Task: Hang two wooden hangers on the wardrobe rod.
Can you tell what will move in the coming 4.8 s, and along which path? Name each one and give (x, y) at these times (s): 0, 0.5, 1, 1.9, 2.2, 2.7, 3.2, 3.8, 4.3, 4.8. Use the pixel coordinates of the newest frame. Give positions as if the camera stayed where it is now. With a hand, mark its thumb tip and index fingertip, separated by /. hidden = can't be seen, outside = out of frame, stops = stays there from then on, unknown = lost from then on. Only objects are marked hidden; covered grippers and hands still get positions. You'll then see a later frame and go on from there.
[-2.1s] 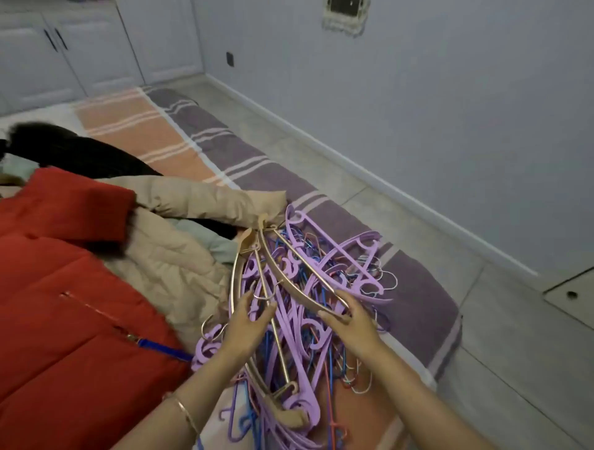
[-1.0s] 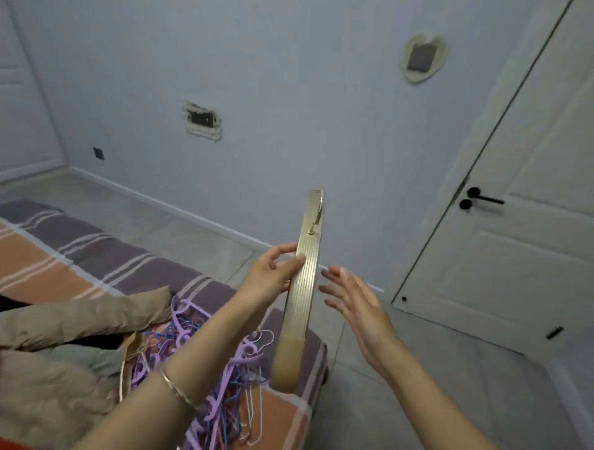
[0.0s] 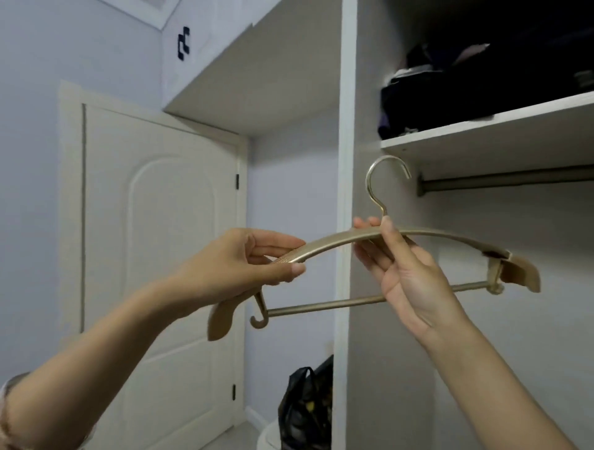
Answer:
gold wooden hanger: (376, 246) (433, 212) (424, 206) (424, 216) (424, 221) stops
left hand: (305, 268)/(312, 248) (434, 212)/(426, 206) (429, 200)/(418, 198) (421, 209)/(411, 201) (414, 208)/(412, 197) (5, 329)/outside unknown
right hand: (386, 223)/(366, 223) (442, 197)/(458, 197) (434, 188)/(443, 196) (440, 209)/(456, 201) (450, 204)/(464, 181) (116, 277)/(134, 220) unknown

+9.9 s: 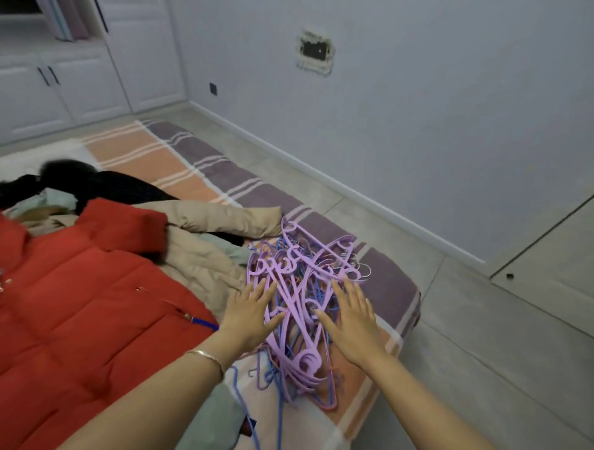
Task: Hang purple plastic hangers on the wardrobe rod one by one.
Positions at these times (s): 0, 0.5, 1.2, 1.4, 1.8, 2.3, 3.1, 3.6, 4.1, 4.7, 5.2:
purple plastic hanger: (283, 302) (273, 313) (272, 301) (297, 278) (363, 253) (329, 276) (316, 279) (332, 264) (392, 219) outside hidden
left hand: (290, 316)/(275, 276) (283, 339)/(266, 332) (270, 326)/(274, 328) (286, 294)/(289, 295) (338, 256)/(344, 262) (299, 306)/(301, 304) (269, 297)/(270, 305) (288, 263)/(286, 274) (323, 181)/(337, 194) outside unknown
right hand: (317, 307)/(336, 275) (291, 344)/(304, 320) (293, 320)/(296, 302) (313, 296)/(315, 287) (382, 263)/(380, 263) (355, 286)/(343, 286) (350, 284)/(336, 276) (361, 277)/(353, 265) (429, 251)/(412, 237) outside unknown

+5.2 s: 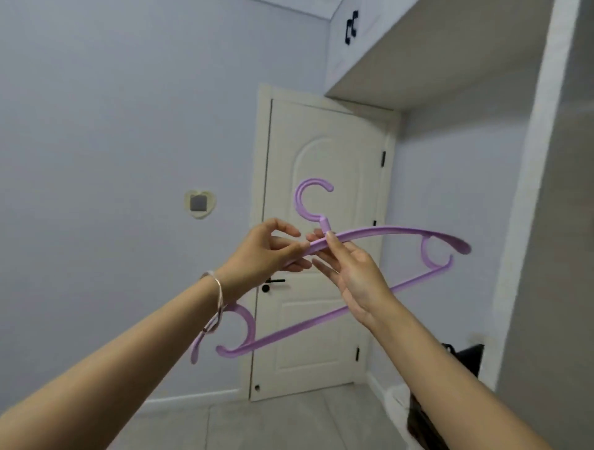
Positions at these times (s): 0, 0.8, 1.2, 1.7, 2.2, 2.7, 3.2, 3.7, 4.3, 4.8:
purple plastic hanger: (332, 260) outside outside outside outside outside stops
left hand: (308, 240)/(302, 237) outside outside outside outside (557, 191)/(543, 185) (155, 371)/(147, 332) outside outside outside
right hand: (327, 232)/(309, 233) outside outside outside outside outside (182, 345)/(197, 309) outside outside outside

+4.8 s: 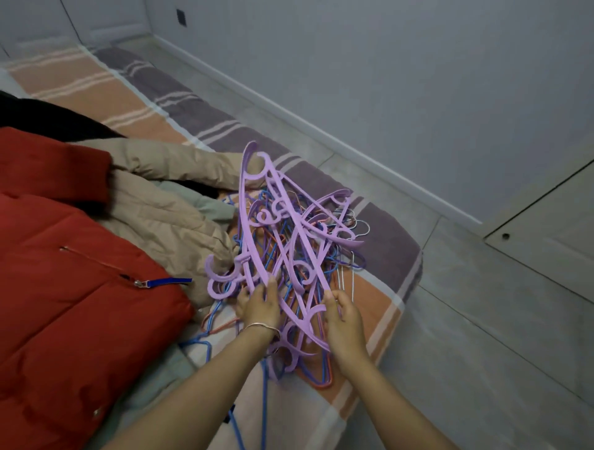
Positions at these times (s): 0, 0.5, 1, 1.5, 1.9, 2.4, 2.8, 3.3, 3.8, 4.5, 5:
purple plastic hanger: (274, 251) outside hidden hidden hidden hidden hidden hidden hidden hidden hidden
left hand: (268, 277)/(272, 287) outside/(586, 43) unknown
right hand: (325, 291)/(319, 306) outside unknown

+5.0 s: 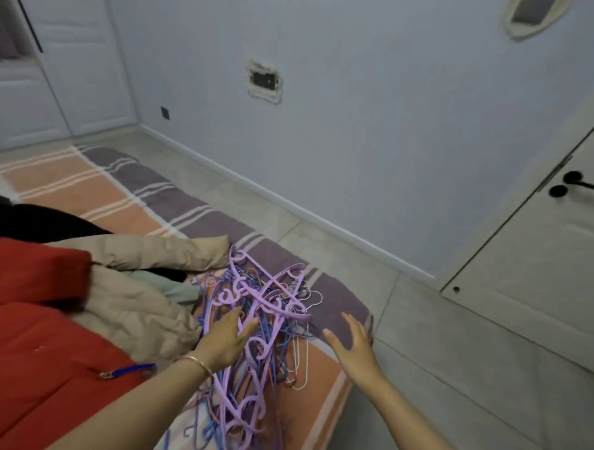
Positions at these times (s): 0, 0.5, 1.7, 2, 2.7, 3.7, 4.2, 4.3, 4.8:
purple plastic hanger: (265, 288) (265, 288) (275, 338) (291, 306) outside hidden hidden hidden hidden
left hand: (260, 320)/(242, 304) (255, 340)/(249, 325) (280, 363)/(283, 360) (280, 337)/(286, 334) outside unknown
right hand: (324, 329)/(341, 308) (283, 324)/(296, 310) (284, 386)/(280, 389) (314, 368)/(312, 364) outside unknown

